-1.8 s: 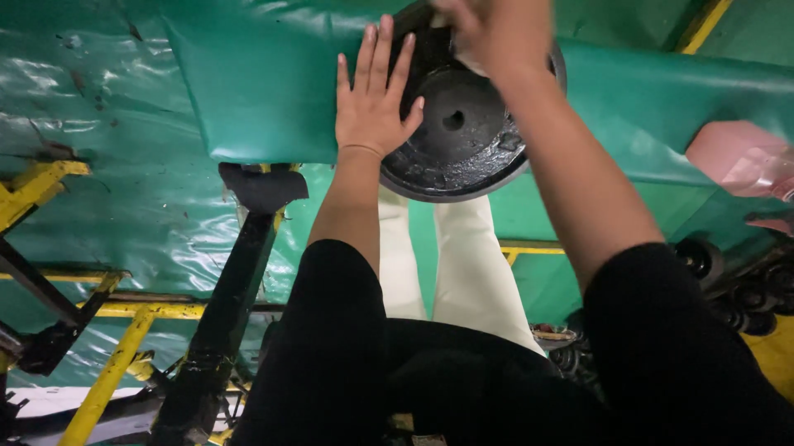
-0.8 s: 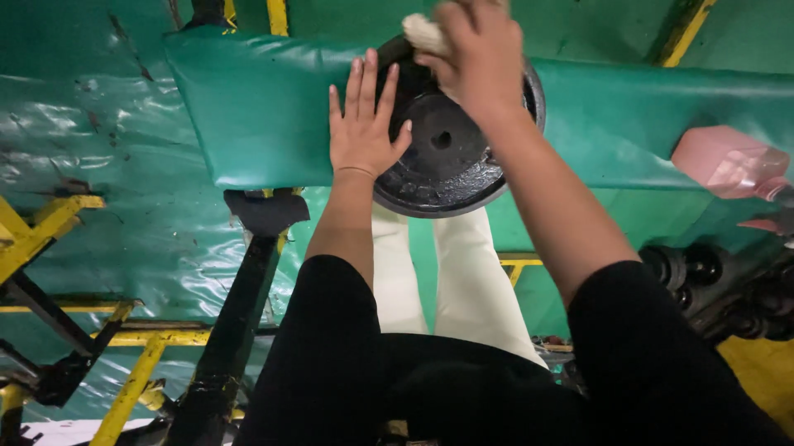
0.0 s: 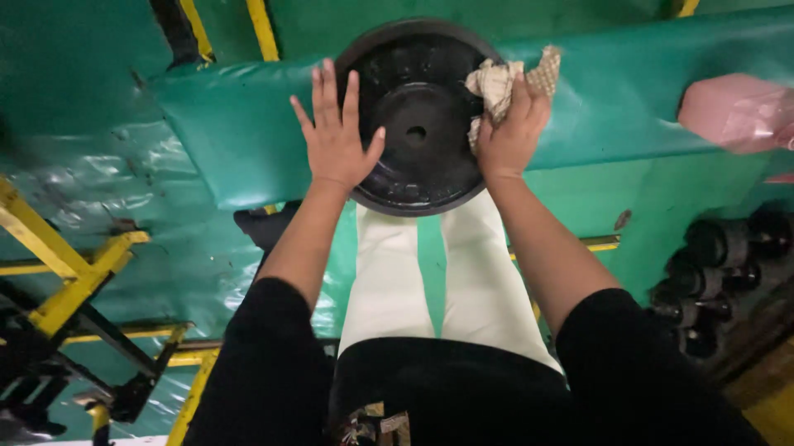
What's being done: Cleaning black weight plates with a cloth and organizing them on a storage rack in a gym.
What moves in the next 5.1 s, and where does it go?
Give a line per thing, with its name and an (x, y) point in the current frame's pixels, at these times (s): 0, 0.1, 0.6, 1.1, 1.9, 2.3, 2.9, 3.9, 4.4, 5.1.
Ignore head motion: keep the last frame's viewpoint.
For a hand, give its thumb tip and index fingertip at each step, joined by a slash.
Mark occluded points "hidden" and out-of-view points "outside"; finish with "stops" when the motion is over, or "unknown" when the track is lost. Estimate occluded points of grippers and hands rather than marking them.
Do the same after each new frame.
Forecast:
black weight plate: (417, 121) (418, 125) (422, 136) (422, 134) (423, 164) (428, 227) (416, 282) (410, 232) (393, 230) (416, 236)
beige patterned cloth: (506, 87) (507, 88) (508, 97) (511, 96) (496, 129) (464, 234) (460, 281) (506, 180) (440, 232) (497, 177)
left hand: (383, 128)/(349, 72) (390, 136)/(365, 76) (476, 78)/(460, 46) (476, 70)/(461, 42) (465, 131)/(459, 94) (399, 265)/(402, 254) (386, 296)/(400, 282) (421, 260)/(404, 186) (399, 269)/(395, 183) (403, 276)/(396, 189)
right hand: (489, 111)/(520, 75) (489, 111)/(519, 76) (487, 118)/(524, 84) (487, 115)/(526, 78) (484, 147)/(500, 95) (461, 271)/(451, 241) (467, 286)/(458, 269) (482, 193)/(522, 153) (415, 259)/(431, 221) (457, 191)/(490, 162)

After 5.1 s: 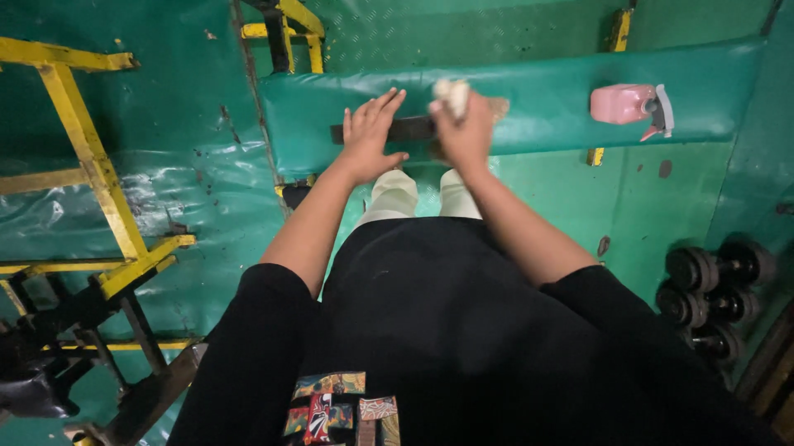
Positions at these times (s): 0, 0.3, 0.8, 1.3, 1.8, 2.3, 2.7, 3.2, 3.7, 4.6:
black weight plate: (412, 129) (407, 129) (410, 136) (401, 136) (407, 138) (395, 138) (408, 135) (393, 131) (409, 131) (404, 138)
beige patterned cloth: (457, 99) (407, 109) (473, 122) (397, 131) (457, 119) (409, 125) (457, 125) (411, 113) (459, 125) (441, 130)
left hand: (404, 163)/(402, 93) (397, 165)/(393, 93) (394, 156)/(397, 102) (375, 159)/(372, 100) (384, 162)/(382, 104) (380, 159)/(382, 99) (384, 157)/(384, 99) (380, 153)/(376, 87) (386, 157)/(384, 92) (380, 164)/(377, 99)
right hand: (434, 105)/(453, 93) (396, 144)/(399, 106) (477, 101)/(475, 91) (394, 153)/(398, 115) (464, 105)/(482, 92) (409, 132)/(412, 110) (469, 93)/(471, 89) (400, 130)/(394, 107) (455, 102)/(455, 95) (442, 115)/(440, 104)

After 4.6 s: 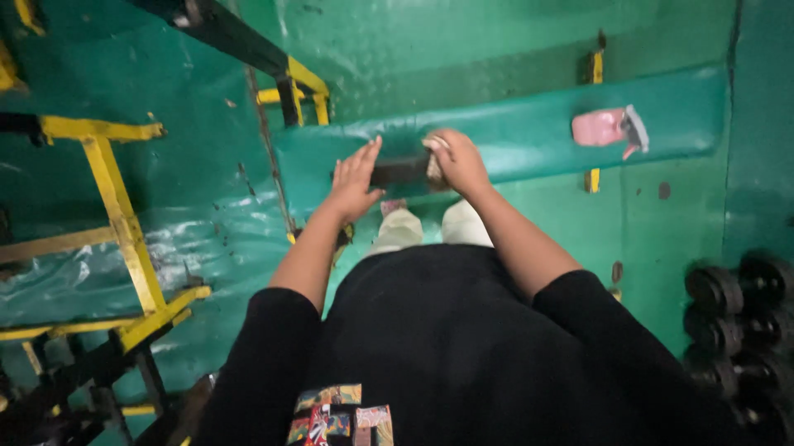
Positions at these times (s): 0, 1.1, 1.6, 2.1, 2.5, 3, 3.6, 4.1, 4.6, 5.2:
black weight plate: (402, 171) (393, 170) (389, 172) (384, 173) (381, 171) (382, 170) (388, 170) (381, 170) (383, 170) (389, 175)
beige patterned cloth: (434, 161) (426, 152) (419, 159) (423, 158) (415, 158) (414, 155) (431, 162) (398, 159) (401, 153) (433, 165)
left hand: (382, 196)/(375, 139) (378, 194)/(367, 136) (376, 197)/(367, 138) (420, 193)/(412, 134) (416, 195)/(400, 131) (416, 190)/(399, 128) (404, 193)/(390, 131) (394, 194)/(375, 128) (395, 197)/(379, 130) (405, 207)/(392, 138)
right hand: (433, 148)/(431, 139) (423, 141)/(423, 140) (416, 146)/(416, 148) (423, 143)/(425, 138) (412, 145)/(415, 139) (413, 143)/(416, 141) (433, 136)/(431, 134) (396, 150)/(394, 141) (400, 151)/(398, 145) (433, 140)/(433, 140)

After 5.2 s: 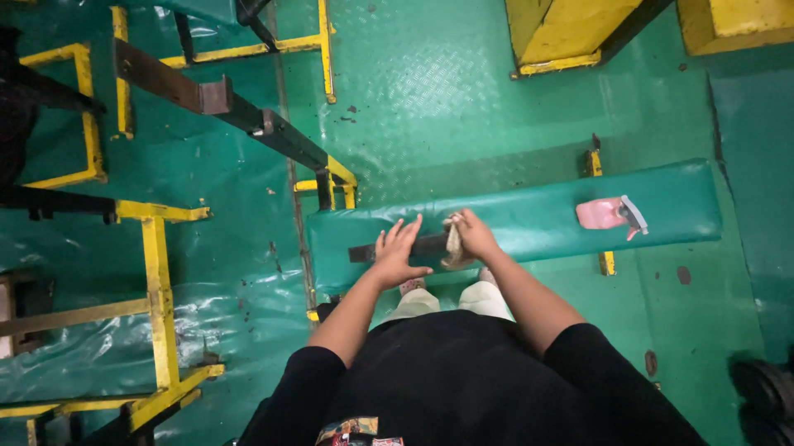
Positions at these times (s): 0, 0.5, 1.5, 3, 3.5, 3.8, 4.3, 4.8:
black weight plate: (416, 247) (401, 244) (397, 242) (441, 227) (434, 234) (417, 235) (423, 234) (412, 237)
beige patterned cloth: (454, 240) (424, 223) (454, 234) (479, 217) (458, 223) (421, 221) (472, 237) (428, 216)
left hand: (429, 276)/(419, 215) (406, 268)/(397, 211) (431, 237)/(440, 217) (437, 227)/(444, 217) (413, 239)/(417, 226) (414, 248)/(408, 207) (421, 256)/(418, 215) (410, 261)/(401, 203)
right hand: (454, 219)/(454, 218) (405, 246)/(404, 225) (450, 247)/(448, 218) (482, 225)/(480, 214) (466, 236)/(457, 217) (421, 245)/(415, 213) (473, 222)/(476, 209) (415, 236)/(410, 210)

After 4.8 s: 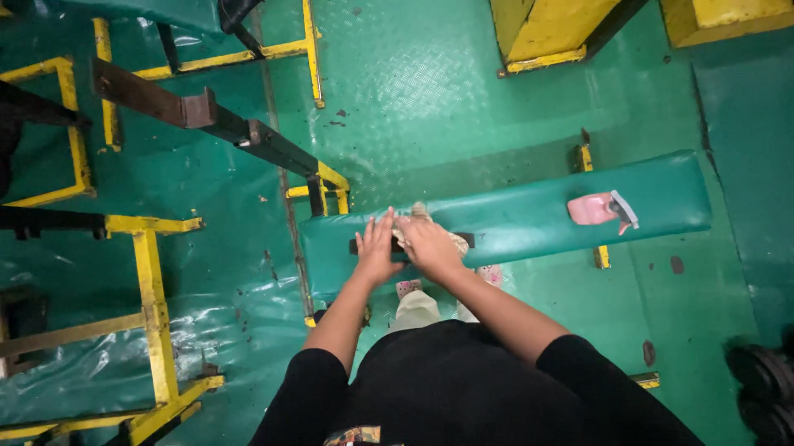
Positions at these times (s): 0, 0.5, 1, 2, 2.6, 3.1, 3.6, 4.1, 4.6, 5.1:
beige patterned cloth: (417, 223) (436, 239) (423, 237) (428, 242) (397, 249) (445, 242) (397, 238) (445, 237) (402, 232) (453, 235)
left hand: (401, 268)/(390, 210) (409, 269)/(393, 211) (400, 266)/(386, 212) (400, 269)/(387, 216) (390, 272)/(384, 219) (396, 273)/(386, 218) (381, 263)/(383, 216) (390, 265)/(386, 214) stops
right hand: (405, 243)/(398, 217) (435, 226)/(435, 222) (424, 260)/(415, 232) (438, 253)/(422, 231) (410, 259)/(388, 232) (452, 254)/(438, 231) (415, 262)/(390, 235) (453, 249)/(442, 224) (417, 256)/(395, 227) (457, 250)/(451, 219)

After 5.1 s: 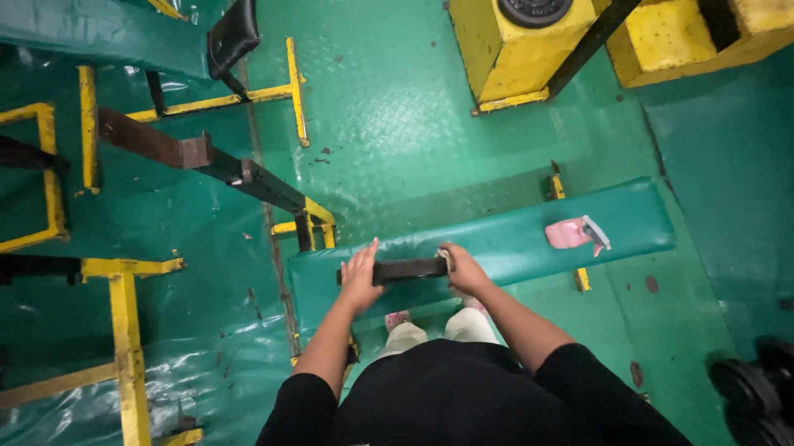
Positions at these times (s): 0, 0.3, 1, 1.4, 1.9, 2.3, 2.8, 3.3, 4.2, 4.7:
black weight plate: (397, 270) (387, 269) (391, 270) (387, 277) (385, 281) (392, 274) (425, 271) (394, 274) (404, 278) (408, 286)
beige patterned cloth: (444, 260) (409, 246) (434, 258) (436, 270) (439, 271) (448, 269) (441, 260) (386, 267) (434, 264) (438, 273)
left hand: (383, 290)/(373, 239) (375, 285)/(366, 237) (409, 285)/(412, 245) (416, 292)/(427, 249) (414, 277)/(417, 270) (427, 273)/(429, 266) (412, 277)/(420, 260) (389, 290)/(376, 247) (406, 307)/(392, 251) (409, 318)/(397, 257)
right hand: (449, 275)/(441, 245) (411, 274)/(390, 248) (445, 269)/(430, 252) (439, 288)/(431, 256) (442, 283)/(435, 261) (454, 279)/(446, 259) (448, 267)/(441, 254) (394, 284)/(381, 251) (428, 270)/(429, 258) (434, 278)/(434, 264)

